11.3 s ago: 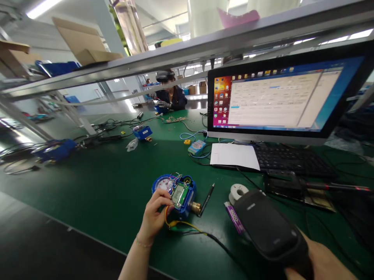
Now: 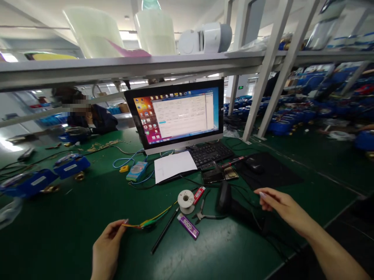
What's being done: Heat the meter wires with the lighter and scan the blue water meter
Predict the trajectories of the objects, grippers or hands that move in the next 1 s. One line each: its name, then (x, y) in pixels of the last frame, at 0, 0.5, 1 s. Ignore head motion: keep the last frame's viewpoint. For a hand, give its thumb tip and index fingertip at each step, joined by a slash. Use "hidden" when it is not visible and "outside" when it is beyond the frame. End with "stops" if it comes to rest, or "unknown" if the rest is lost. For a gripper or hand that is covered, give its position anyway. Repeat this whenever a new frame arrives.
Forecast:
left hand: (123, 225)/(125, 222) (129, 225)/(128, 223) (130, 224)/(130, 222)
right hand: (262, 193)/(256, 192) (253, 217)/(253, 217) (214, 254)/(210, 255)

